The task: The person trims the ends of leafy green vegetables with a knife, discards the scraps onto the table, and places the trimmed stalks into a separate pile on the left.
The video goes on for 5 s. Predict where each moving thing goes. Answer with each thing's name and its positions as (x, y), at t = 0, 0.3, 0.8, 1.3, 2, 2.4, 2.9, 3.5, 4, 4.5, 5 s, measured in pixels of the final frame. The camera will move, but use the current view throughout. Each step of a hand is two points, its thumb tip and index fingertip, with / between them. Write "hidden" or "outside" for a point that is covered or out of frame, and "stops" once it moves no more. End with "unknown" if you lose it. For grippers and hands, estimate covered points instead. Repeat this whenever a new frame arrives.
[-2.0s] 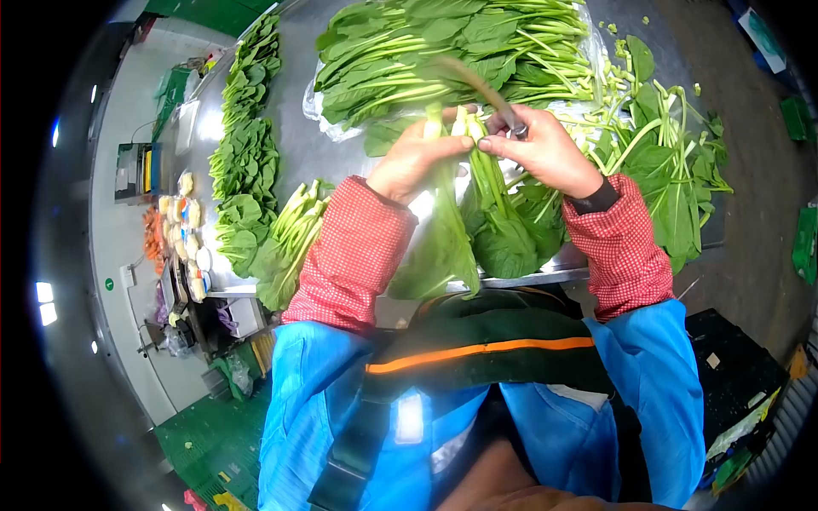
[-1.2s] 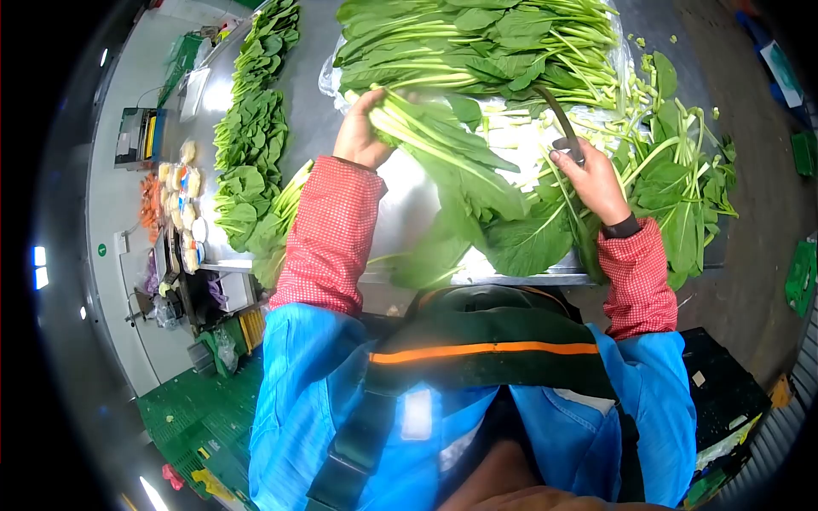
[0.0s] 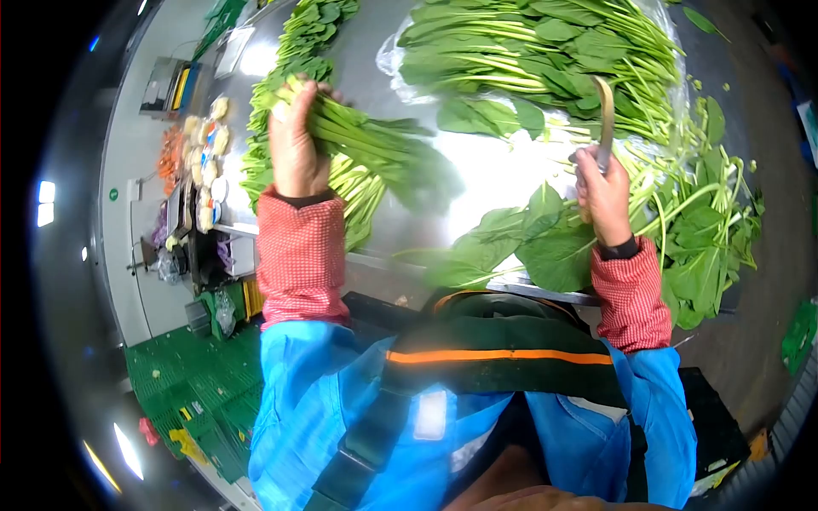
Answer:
curved knife: (606, 128) (586, 157) (663, 147) (671, 159) (662, 192) (700, 156) (689, 134) (606, 138) (594, 113) hidden hidden
bunch of leafy greens: (364, 138) (269, 164) (342, 191) stops
leafy green stalk: hidden hidden hidden (646, 131) (640, 216) (654, 220) (568, 203) (584, 223) (541, 196) (507, 239) (546, 245)
heap of leaf and stem scraps: (690, 227) (690, 227) (690, 227) (690, 227) (690, 227) (690, 227) (690, 227) (690, 227) (690, 227) (669, 247) (686, 218)
left hand: (309, 85)/(310, 80) (344, 130)/(333, 98) (424, 132)/(411, 103) (605, 189)/(619, 174) (651, 192)/(651, 171) (615, 169)/(610, 128) (597, 149)/(603, 146) (552, 159)/(571, 147) (527, 150)/(535, 147) (479, 208)/(472, 200) (546, 233)/(544, 219)
right hand: (579, 152)/(576, 159) (566, 182)/(565, 189) (659, 159)/(665, 152) (665, 169)/(671, 159) (667, 204)/(672, 201) (675, 178)/(672, 182) (666, 159)/(663, 156) (595, 176)/(595, 174) (567, 138)/(567, 150) (549, 246)/(565, 215) (668, 236)/(681, 209)

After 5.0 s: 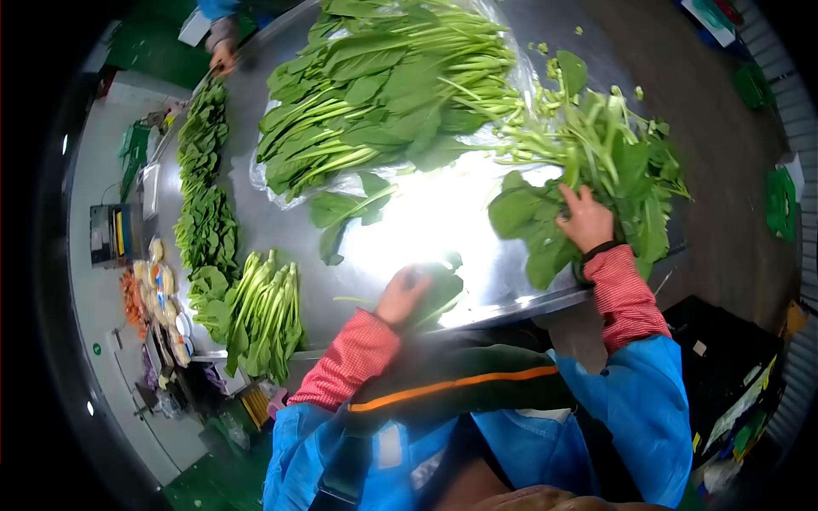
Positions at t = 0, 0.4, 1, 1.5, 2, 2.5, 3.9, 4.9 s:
curved knife: hidden hidden (358, 176) (336, 154) (326, 145) (337, 154) (493, 79) (571, 188)
leafy green stalk: (432, 291) (410, 308) hidden hidden hidden hidden hidden hidden
heap of leaf and stem scraps: (598, 179) (650, 134) hidden hidden hidden hidden hidden hidden
large bundle of leafy greens: (320, 147) (320, 147) (327, 142) (322, 141) (320, 135) (312, 140) (345, 214) (345, 214)
bunch of leafy greens: hidden hidden hidden hidden hidden hidden (476, 148) (530, 267)
left hand: (430, 280)/(427, 266) (392, 254)/(380, 227) (277, 123)/(259, 118) (288, 135)/(272, 121) (285, 120)/(279, 137) (282, 143)/(267, 142) (416, 231)/(409, 214) (550, 237)/(554, 206)
right hand: (563, 219)/(563, 187) (635, 141)/(630, 115) (347, 201)/(354, 188) (322, 156)/(328, 179) (310, 138)/(317, 163) (319, 149)/(323, 173) (482, 105)/(491, 109) (557, 223)/(554, 216)

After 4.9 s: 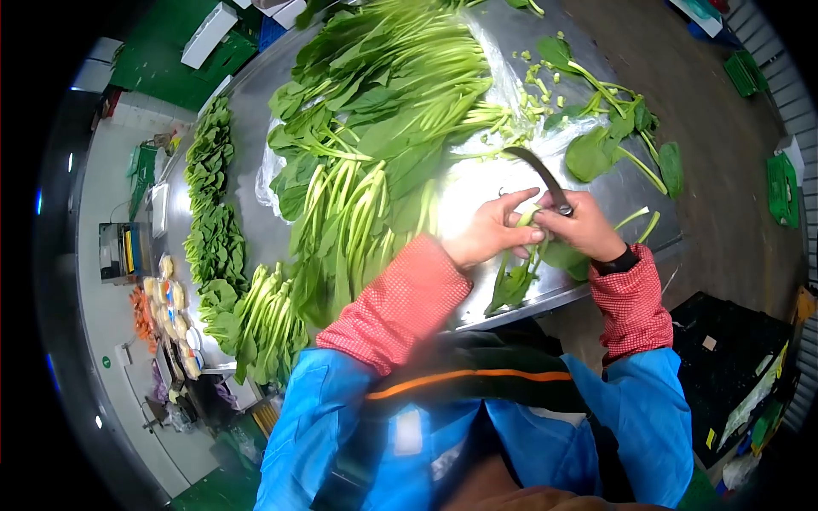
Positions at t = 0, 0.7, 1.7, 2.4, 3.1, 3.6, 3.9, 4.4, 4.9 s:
curved knife: (551, 183) (477, 78) (534, 164) (555, 169) (482, 97) (514, 34) (568, 47) (532, 149) (588, 114)
bunch of leafy greens: (518, 262) (435, 243) (502, 239) (548, 253) (427, 248) (382, 235) (402, 211) (504, 236) (481, 239)
left hand: (535, 232)/(539, 203) (451, 201)/(452, 189) (512, 191)/(517, 179) (540, 221)/(516, 147) (419, 197)/(433, 190) (384, 180)/(381, 179) (460, 156)/(445, 106) (514, 176)/(508, 153) (462, 164)/(466, 144)
right hand: (540, 217)/(537, 211) (468, 88)/(476, 106) (557, 177)/(563, 174) (551, 196)/(560, 186) (474, 119)/(484, 125) (482, 60)/(491, 62) (523, 70)/(543, 48) (553, 158)/(558, 151) (553, 156)/(554, 162)

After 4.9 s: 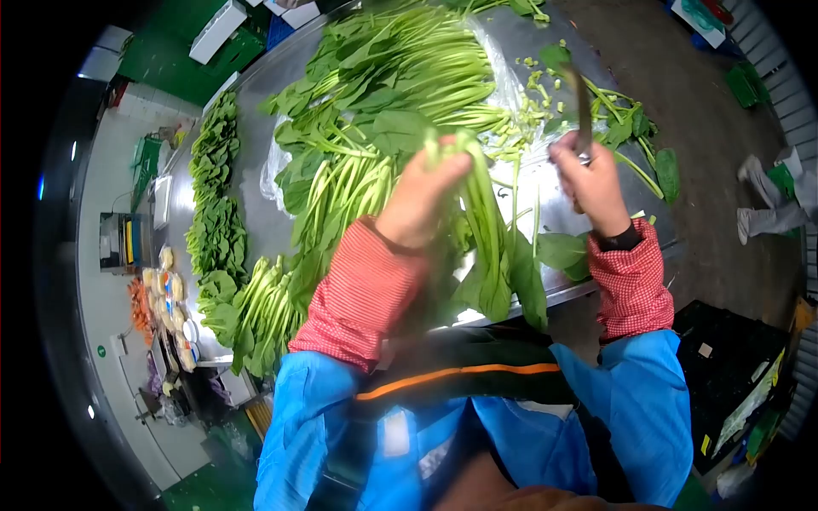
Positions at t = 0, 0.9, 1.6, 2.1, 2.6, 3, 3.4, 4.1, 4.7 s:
curved knife: (583, 115) (433, 176) (480, 181) (526, 198) (566, 166) (560, 162) (508, 146) (427, 168) (466, 181)
bunch of leafy greens: (479, 224) (274, 302) (268, 309) stops
bunch of leafy greens: hidden (422, 241) (446, 241) (480, 260) (485, 244) (523, 262) (497, 242) (382, 267) (370, 272)
left hand: (463, 157)/(468, 140) (280, 283)/(249, 271) (468, 225)/(454, 191) (497, 236)/(495, 208) (503, 226)/(491, 180) (492, 193)/(488, 183) (505, 205)/(497, 161) (392, 235)/(383, 215) (441, 240)/(433, 223)
right hand: (549, 153)/(551, 160) (423, 192)/(449, 189) (493, 195)/(495, 186) (535, 203)/(538, 198) (552, 190)/(552, 183) (543, 209)/(542, 197) (505, 173)/(513, 171) (420, 198)/(425, 189) (461, 209)/(465, 209)

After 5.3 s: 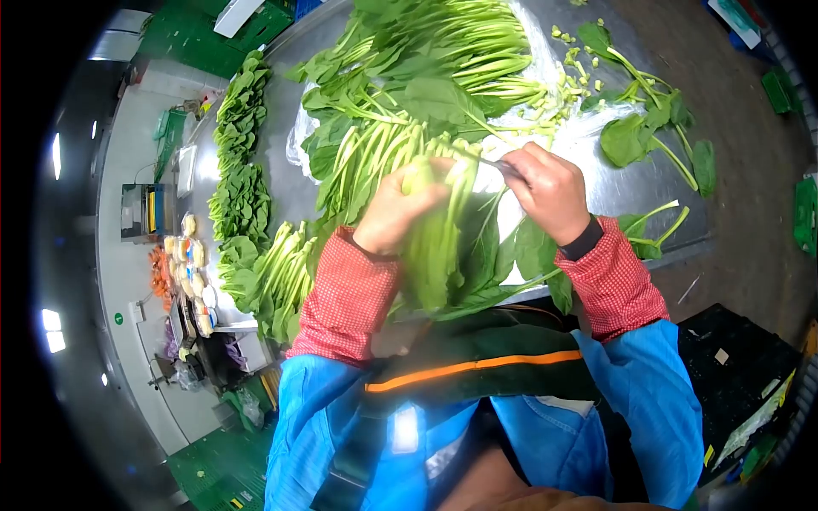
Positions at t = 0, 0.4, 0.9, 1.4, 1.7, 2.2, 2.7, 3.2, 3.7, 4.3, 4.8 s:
curved knife: (495, 164) (530, 142) (459, 192) (466, 128) (466, 122) (480, 168) (525, 135) (560, 106) (562, 119) (409, 122) (458, 113)
bunch of leafy greens: (432, 236) (453, 242) (413, 234) (300, 276) (282, 274) stops
bunch of leafy greens: hidden hidden hidden hidden (417, 191) (461, 225) (477, 215) (484, 195) (495, 184) (345, 241) (415, 223)
left hand: (449, 189)/(454, 169) (469, 199)/(471, 178) (431, 232)/(431, 196) (289, 258)/(266, 248) (330, 213)/(308, 192) (482, 197)/(477, 172) (498, 191)/(495, 159) (514, 186)/(498, 150) (519, 178)/(511, 138) (351, 211)/(338, 203) (444, 189)/(437, 157)
right hand: (506, 172)/(510, 164) (513, 180)/(511, 154) (445, 221)/(466, 196) (459, 147)/(473, 142) (450, 158)/(463, 154) (513, 169)/(515, 165) (517, 173)/(516, 153) (546, 142)/(552, 148) (557, 144)/(568, 139) (402, 142)/(415, 123) (464, 143)/(467, 132)

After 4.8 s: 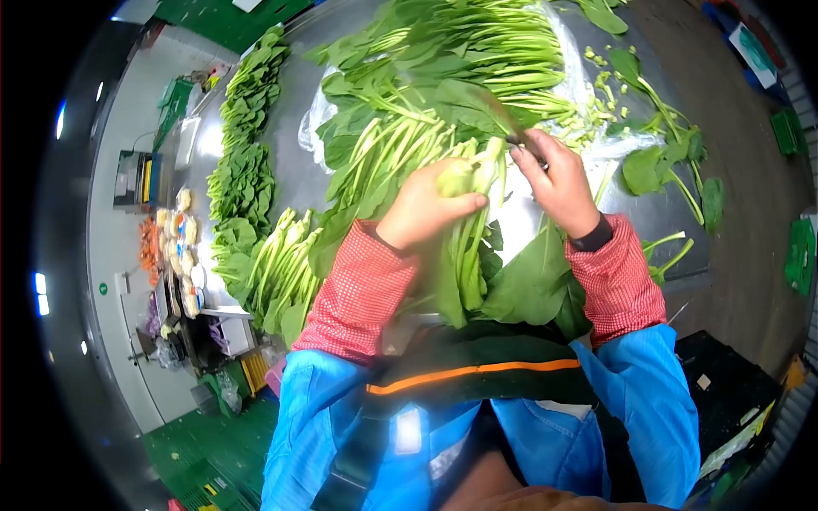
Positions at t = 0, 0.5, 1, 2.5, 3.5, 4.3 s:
curved knife: (509, 126) (563, 160) (483, 146) (516, 189) (523, 153) (484, 177)
bunch of leafy greens: (463, 236) (496, 253) (458, 250) (271, 267) stops
bunch of leafy greens: hidden hidden hidden (453, 253) (407, 252) (445, 229)
left hand: (485, 201)/(476, 166) (515, 214)/(508, 178) (484, 218)/(481, 168) (469, 208)/(471, 189) (425, 220)/(426, 201) (450, 189)/(447, 175)
right hand: (511, 157)/(514, 146) (543, 190)/(543, 179) (476, 185)/(477, 174) (522, 197)/(526, 189) (516, 170)/(530, 151) (490, 183)/(491, 169)

